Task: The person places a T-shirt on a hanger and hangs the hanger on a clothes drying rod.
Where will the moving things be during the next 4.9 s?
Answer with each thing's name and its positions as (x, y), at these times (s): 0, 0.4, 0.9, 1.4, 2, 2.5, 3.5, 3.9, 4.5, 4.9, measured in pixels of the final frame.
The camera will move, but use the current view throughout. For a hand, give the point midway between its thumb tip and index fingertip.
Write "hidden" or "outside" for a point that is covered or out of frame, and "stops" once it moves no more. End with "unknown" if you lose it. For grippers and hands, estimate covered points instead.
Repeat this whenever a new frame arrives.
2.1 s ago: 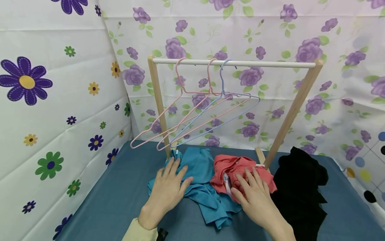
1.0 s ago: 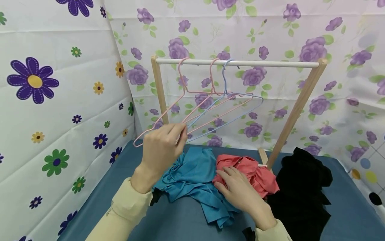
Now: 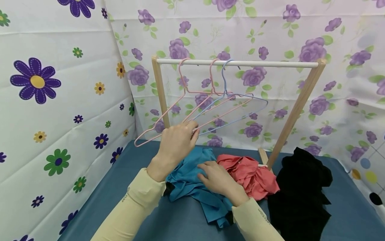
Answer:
blue wire hanger: (224, 112) (223, 112) (222, 111) (225, 110) (226, 107) (204, 111) (184, 119) (188, 122) (191, 124) (191, 124)
teal T-shirt: (196, 183) (196, 183) (196, 183) (196, 183) (196, 183) (196, 183) (189, 174) (191, 177) (196, 185) (195, 180)
left hand: (196, 129) (194, 120) (192, 127) (191, 121) (186, 123) (166, 137) (144, 147) (148, 147) (152, 148) (151, 148)
right hand: (195, 170) (186, 168) (183, 168) (181, 166) (176, 151) (176, 148) (183, 152) (184, 164) (177, 177) (180, 169)

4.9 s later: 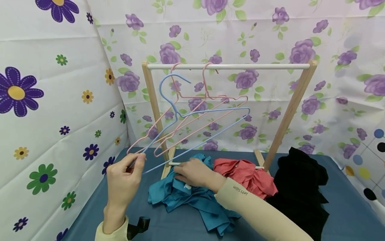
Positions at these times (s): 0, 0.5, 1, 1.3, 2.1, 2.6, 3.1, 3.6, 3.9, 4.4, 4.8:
blue wire hanger: (185, 130) (187, 131) (186, 131) (192, 135) (185, 137) (182, 134) (191, 140) (205, 146) (211, 146) (197, 133) (195, 128)
teal T-shirt: (192, 195) (190, 185) (195, 180) (202, 178) (208, 174) (214, 169) (215, 172) (218, 174) (217, 173) (216, 170) (220, 169)
left hand: (145, 157) (145, 157) (144, 158) (151, 160) (140, 165) (135, 166) (145, 169) (167, 185) (177, 186) (152, 167) (148, 157)
right hand: (176, 175) (188, 151) (213, 133) (225, 130) (245, 121) (257, 114) (255, 119) (255, 123) (251, 124) (245, 114) (245, 113)

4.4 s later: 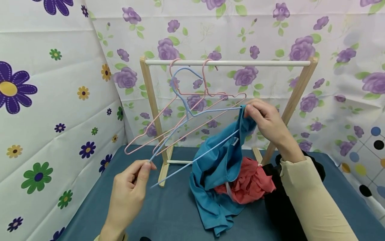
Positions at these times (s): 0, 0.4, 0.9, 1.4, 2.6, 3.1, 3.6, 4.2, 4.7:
blue wire hanger: (196, 131) (194, 126) (195, 130) (206, 134) (225, 144) (236, 147) (247, 147) (255, 146) (262, 142)
teal T-shirt: (217, 169) (219, 168) (219, 171) (221, 171) (223, 177) (224, 181) (226, 179) (226, 177) (222, 172)
left hand: (151, 165) (147, 155) (148, 151) (162, 153) (184, 157) (192, 158) (221, 186) (218, 193) (197, 176)
right hand: (245, 112) (244, 111) (238, 118) (226, 122) (227, 138) (235, 141) (246, 146) (254, 147) (259, 140)

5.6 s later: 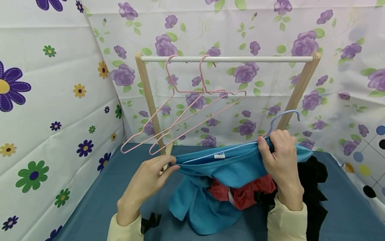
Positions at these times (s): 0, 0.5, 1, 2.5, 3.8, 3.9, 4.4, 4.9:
blue wire hanger: (260, 141) (248, 144) (237, 147) (200, 148) (196, 133) (195, 132) (198, 133) (193, 133)
teal T-shirt: (220, 174) (213, 181) (211, 186) (198, 190) (194, 182) stops
left hand: (177, 166) (184, 164) (185, 160) (174, 154) (146, 152) (146, 153) (151, 156) (146, 153)
right hand: (257, 142) (247, 146) (235, 148) (223, 152) (241, 145) (241, 145) (242, 142) (250, 141)

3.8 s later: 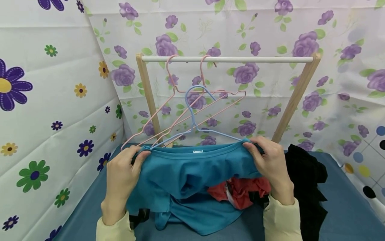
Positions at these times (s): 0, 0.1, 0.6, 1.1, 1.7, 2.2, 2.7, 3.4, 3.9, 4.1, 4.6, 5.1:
blue wire hanger: (196, 133) (196, 132) (198, 133) (193, 132) (189, 126) (191, 126) (191, 124) (198, 102) (207, 82) (211, 77) (215, 87) (215, 95)
teal T-shirt: (194, 182) (194, 181) (194, 181) (192, 181) (191, 175) (192, 176) (192, 174) (191, 160) (194, 145) (196, 143) (201, 146) (201, 151)
left hand: (146, 152) (146, 153) (151, 155) (146, 153) (144, 150) (146, 150) (147, 149) (153, 135) (165, 112) (171, 108) (179, 115) (181, 124)
right hand: (241, 145) (242, 144) (242, 142) (250, 142) (269, 131) (279, 125) (274, 128) stops

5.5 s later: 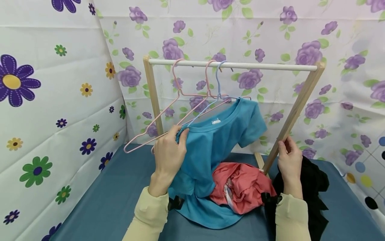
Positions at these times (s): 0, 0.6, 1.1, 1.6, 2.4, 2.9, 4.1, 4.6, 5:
pink wire hanger: (205, 109) (205, 109) (205, 109) (205, 109) (200, 110) (197, 107) (172, 114) (158, 116) (149, 118)
left hand: (184, 130) (184, 130) (179, 124) (178, 123) (172, 129) (170, 126) (142, 144) (123, 147) (111, 149)
right hand: (277, 136) (277, 136) (276, 136) (276, 135) (278, 136) (278, 136) (276, 136) (279, 144) (255, 153)

